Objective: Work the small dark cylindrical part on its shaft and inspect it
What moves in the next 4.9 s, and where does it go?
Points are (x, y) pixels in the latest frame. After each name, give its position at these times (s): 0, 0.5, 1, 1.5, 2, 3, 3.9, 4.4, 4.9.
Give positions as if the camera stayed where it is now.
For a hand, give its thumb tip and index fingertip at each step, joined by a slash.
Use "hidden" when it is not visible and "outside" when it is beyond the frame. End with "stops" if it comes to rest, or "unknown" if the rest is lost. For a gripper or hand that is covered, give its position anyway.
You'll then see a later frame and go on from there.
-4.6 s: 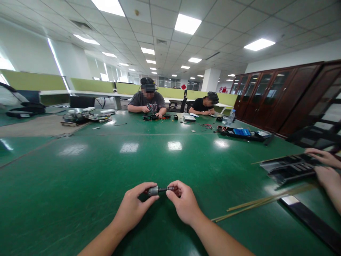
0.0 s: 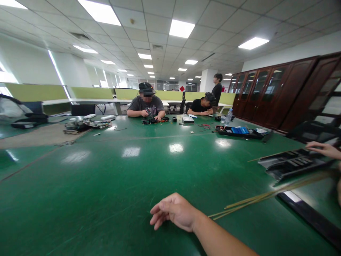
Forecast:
right hand: (159, 204)/(153, 214) (158, 209)/(151, 212) (163, 198)/(161, 192) (166, 203)/(164, 187) (164, 200)/(162, 194) stops

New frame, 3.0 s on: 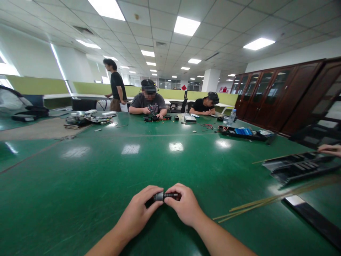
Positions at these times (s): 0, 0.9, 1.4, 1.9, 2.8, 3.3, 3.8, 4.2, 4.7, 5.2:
left hand: (161, 201)/(165, 192) (161, 201)/(164, 191) (160, 201)/(164, 191) (160, 200)/(163, 190) (159, 199)/(162, 188) stops
right hand: (167, 199)/(166, 196) (168, 199)/(167, 196) (168, 199)/(167, 195) (168, 198)/(167, 196) (169, 197)/(168, 195) (170, 196)/(168, 194) stops

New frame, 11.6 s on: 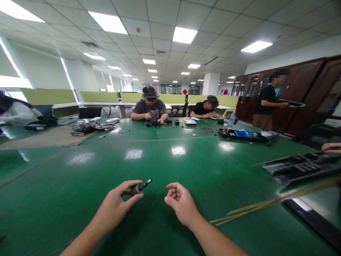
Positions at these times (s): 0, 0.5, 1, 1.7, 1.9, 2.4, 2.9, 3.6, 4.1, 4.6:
small gear motor with dark threaded shaft: (138, 188) (153, 197) (155, 200) (154, 201) (154, 201) (154, 201) (154, 200) stops
left hand: (140, 194)/(141, 183) (154, 202)/(156, 193) (155, 205)/(158, 195) (156, 206)/(158, 195) (155, 206)/(158, 195) (156, 206)/(157, 196) (156, 205)/(157, 195) stops
right hand: (166, 198)/(167, 189) (165, 206)/(164, 190) (163, 205)/(162, 197) (163, 204)/(162, 199) (163, 204)/(162, 199) (164, 203)/(163, 199) (164, 203)/(163, 200) (165, 202)/(163, 198) stops

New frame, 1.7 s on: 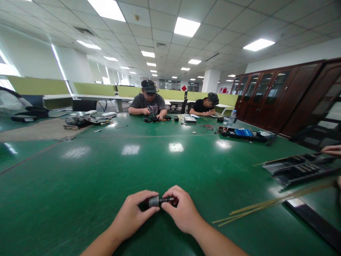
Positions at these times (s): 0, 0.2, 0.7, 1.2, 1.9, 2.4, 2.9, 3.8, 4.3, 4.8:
right hand: (165, 205)/(164, 200) (165, 205)/(164, 200) (166, 204)/(165, 201) (166, 204)/(165, 201) (167, 203)/(165, 199) (167, 202)/(166, 199) (168, 201)/(166, 198) stops

